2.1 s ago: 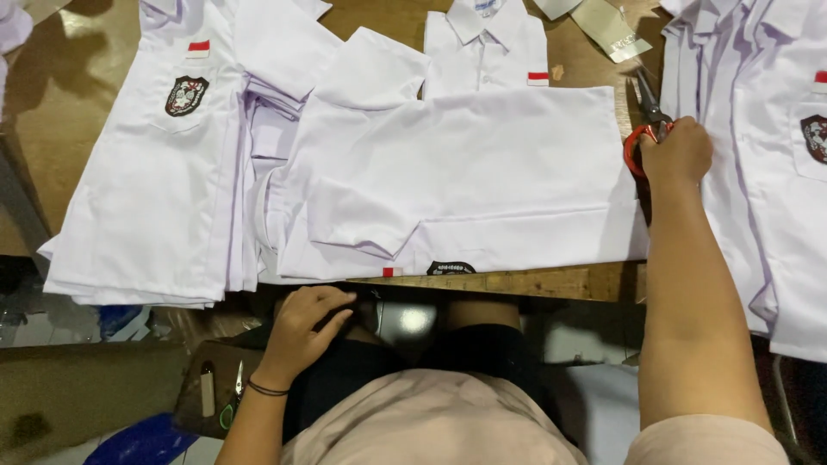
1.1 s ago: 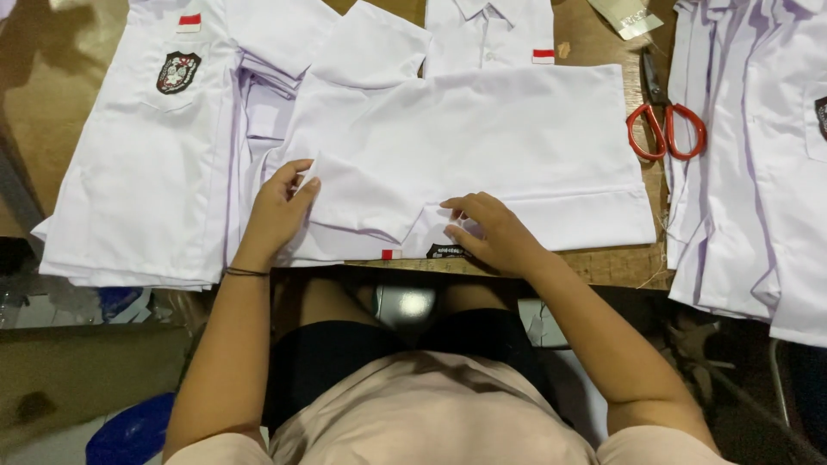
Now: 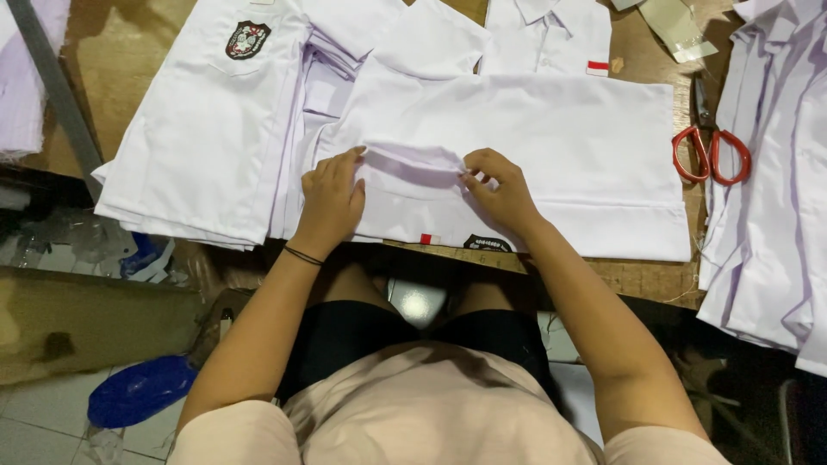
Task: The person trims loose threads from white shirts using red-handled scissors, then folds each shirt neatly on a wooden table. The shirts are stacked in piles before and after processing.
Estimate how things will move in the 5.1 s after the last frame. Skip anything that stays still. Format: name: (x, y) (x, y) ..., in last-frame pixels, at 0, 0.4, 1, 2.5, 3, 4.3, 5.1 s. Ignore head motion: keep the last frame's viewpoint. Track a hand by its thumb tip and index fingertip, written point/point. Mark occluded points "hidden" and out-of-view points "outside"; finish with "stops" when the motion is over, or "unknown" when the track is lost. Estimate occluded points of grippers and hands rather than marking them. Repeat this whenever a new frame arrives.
red-handled scissors: (706, 136) (706, 136) (706, 136) (706, 139) (702, 130) (493, 303) (490, 305)
left hand: (358, 183)/(364, 152) (390, 166)/(400, 151) (439, 200)/(436, 170) (449, 231)/(446, 230) (446, 226)/(444, 229) (449, 221)/(446, 222) (451, 221)/(446, 222)
right hand: (462, 177)/(457, 172) (461, 209)/(451, 204) (451, 239)/(452, 227) (675, 172)/(685, 167) (702, 152)/(727, 137) (533, 309)/(489, 309) (536, 305)/(487, 312)

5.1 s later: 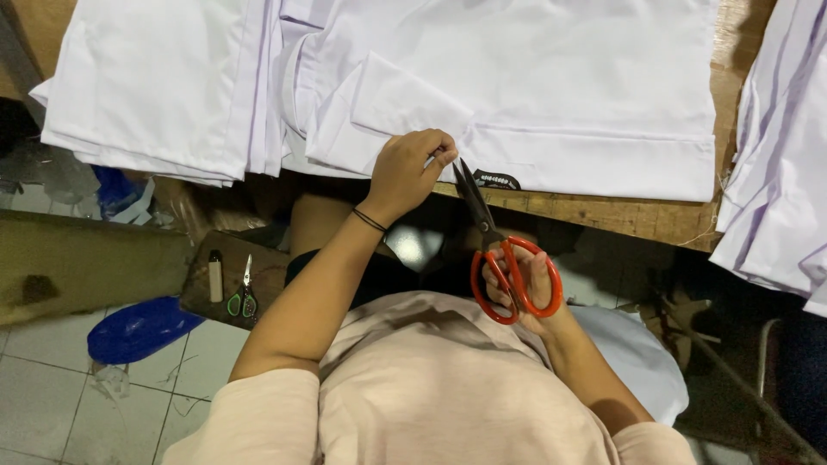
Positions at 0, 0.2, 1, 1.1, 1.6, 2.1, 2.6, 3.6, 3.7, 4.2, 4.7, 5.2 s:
red-handled scissors: (499, 247) (499, 248) (504, 248) (501, 247) (494, 243) (489, 241) (496, 247) (753, 99) (748, 95) (740, 67) (744, 52) (747, 48)
white short-sleeved shirt: (501, 88) (502, 89) (502, 88) (502, 88) (503, 92) (504, 94) (505, 96) (516, 79) stops
left hand: (457, 153)/(452, 154) (457, 151)/(451, 153) (452, 159)/(450, 158) (452, 159)/(451, 157) (458, 154)/(456, 152) (458, 153)/(454, 154) (445, 140)/(447, 145) (361, 208)/(356, 216) (363, 205)/(359, 201) (377, 159)/(376, 155) (394, 133)/(403, 116) (407, 119)/(389, 83)
right hand: (547, 247)/(492, 254) (548, 250)/(492, 255) (551, 252)/(497, 254) (548, 250)/(496, 252) (544, 245)/(486, 249) (541, 243)/(479, 245) (556, 260)/(485, 252) (733, 113)/(774, 103) (733, 110)/(769, 98) (736, 72)/(770, 56) (735, 56)/(777, 39) (609, 147)/(621, 115)

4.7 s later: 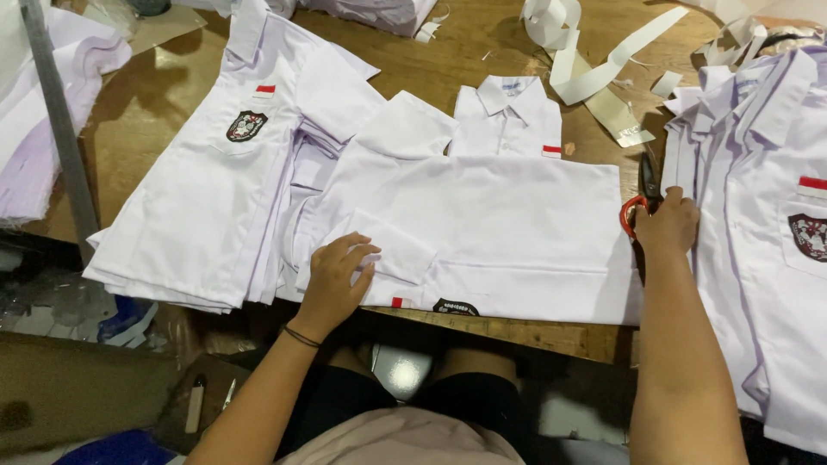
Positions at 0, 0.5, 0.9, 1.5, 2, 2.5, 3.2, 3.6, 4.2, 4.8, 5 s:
white short-sleeved shirt: (460, 229) (460, 229) (460, 229) (450, 236) (449, 239) (441, 250) (456, 242) (459, 240) (458, 251) (458, 263) (460, 262)
left hand: (369, 268)/(377, 254) (380, 256)/(369, 229) (380, 260)/(369, 230) (304, 296)/(291, 285) (300, 282)/(289, 269) (284, 286)/(276, 273) (323, 181)/(316, 162) (344, 175)/(330, 160) (328, 184)/(323, 188) (320, 209)/(317, 208) (327, 202)/(334, 187)
right hand: (642, 207)/(670, 196) (549, 277)/(557, 251) (571, 283)/(578, 256) (637, 297)/(654, 282) (650, 293)/(655, 305) (633, 331)/(636, 339) (629, 215)/(623, 209) (605, 208)/(606, 180) (635, 239)/(632, 233) (627, 287)/(619, 277) (651, 251)/(650, 267)

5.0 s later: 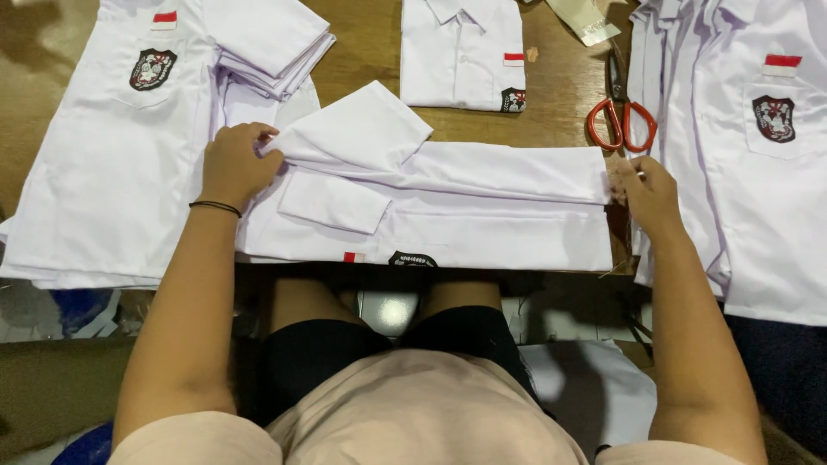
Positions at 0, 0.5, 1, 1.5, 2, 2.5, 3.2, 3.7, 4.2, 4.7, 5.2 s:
left hand: (272, 154)/(277, 136) (296, 141)/(285, 143) (288, 172)/(273, 149) (271, 180)/(272, 175) (303, 148)/(296, 110) (277, 247)/(284, 263) (255, 148)/(281, 144) (256, 138)/(272, 132) (251, 134)/(268, 130) (355, 134)/(363, 111) (404, 164)/(399, 139)
right hand: (622, 160)/(622, 177) (595, 142)/(602, 154) (593, 139)/(610, 147) (597, 169)/(599, 159) (392, 157)/(408, 132) (423, 225)/(410, 221) (584, 206)/(579, 160) (618, 188)/(595, 155) (625, 149)/(604, 144) (512, 157)/(509, 125) (453, 161)/(463, 134)

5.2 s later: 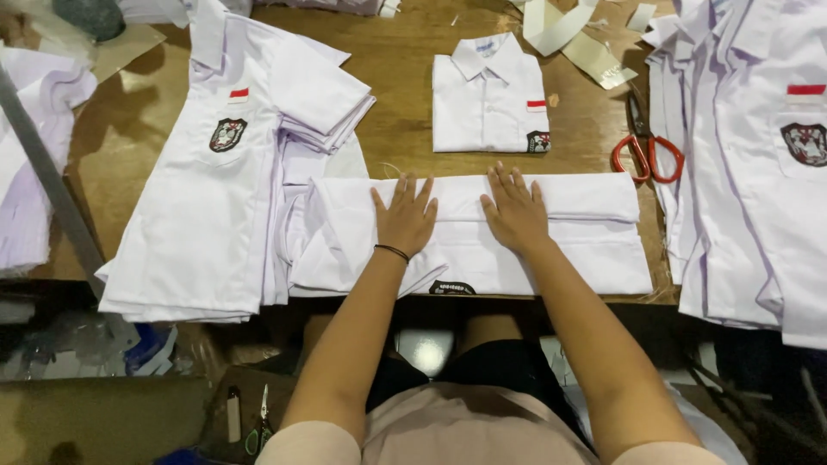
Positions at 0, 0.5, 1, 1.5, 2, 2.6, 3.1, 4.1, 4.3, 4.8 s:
left hand: (435, 201)/(431, 179) (399, 202)/(390, 175) stops
right hand: (481, 197)/(490, 172) (577, 198)/(599, 174) (423, 206)/(431, 179) (512, 199)/(527, 174) (621, 215)/(638, 217) (627, 206)/(637, 217) (644, 210)/(645, 215) (480, 207)/(484, 185) (517, 207)/(529, 183) (531, 211)/(543, 186)

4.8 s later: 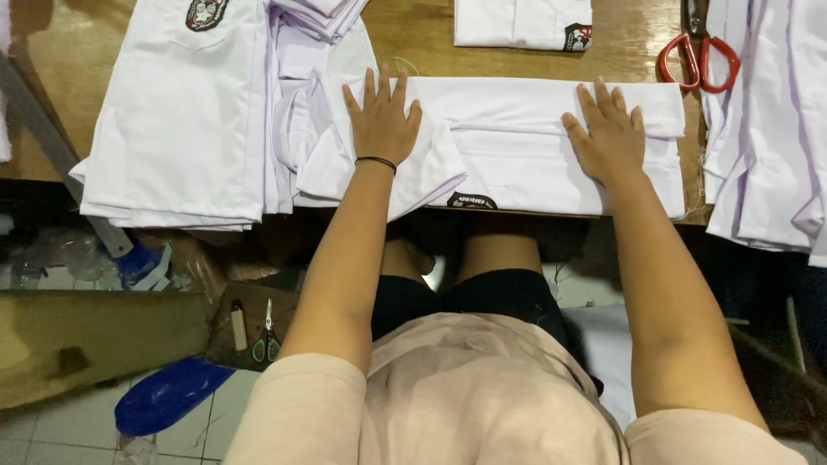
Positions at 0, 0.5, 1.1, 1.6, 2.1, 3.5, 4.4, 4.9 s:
thin rubber band: (404, 66) (404, 66) (404, 66) (404, 66) (404, 66) (404, 66) (410, 49) (410, 17)
left hand: (416, 102)/(403, 70) (418, 106)/(401, 71) (389, 103)/(371, 68) (388, 102)/(372, 67) (386, 101)/(370, 67) (409, 99)/(385, 54) (404, 40)/(402, 47) (468, 111)/(466, 75)
right hand: (567, 115)/(581, 87) (609, 118)/(633, 90) (610, 118)/(632, 92) (610, 118)/(631, 91) (610, 118)/(631, 91) (605, 110)/(620, 82) (612, 109)/(622, 84) (611, 108)/(622, 82)

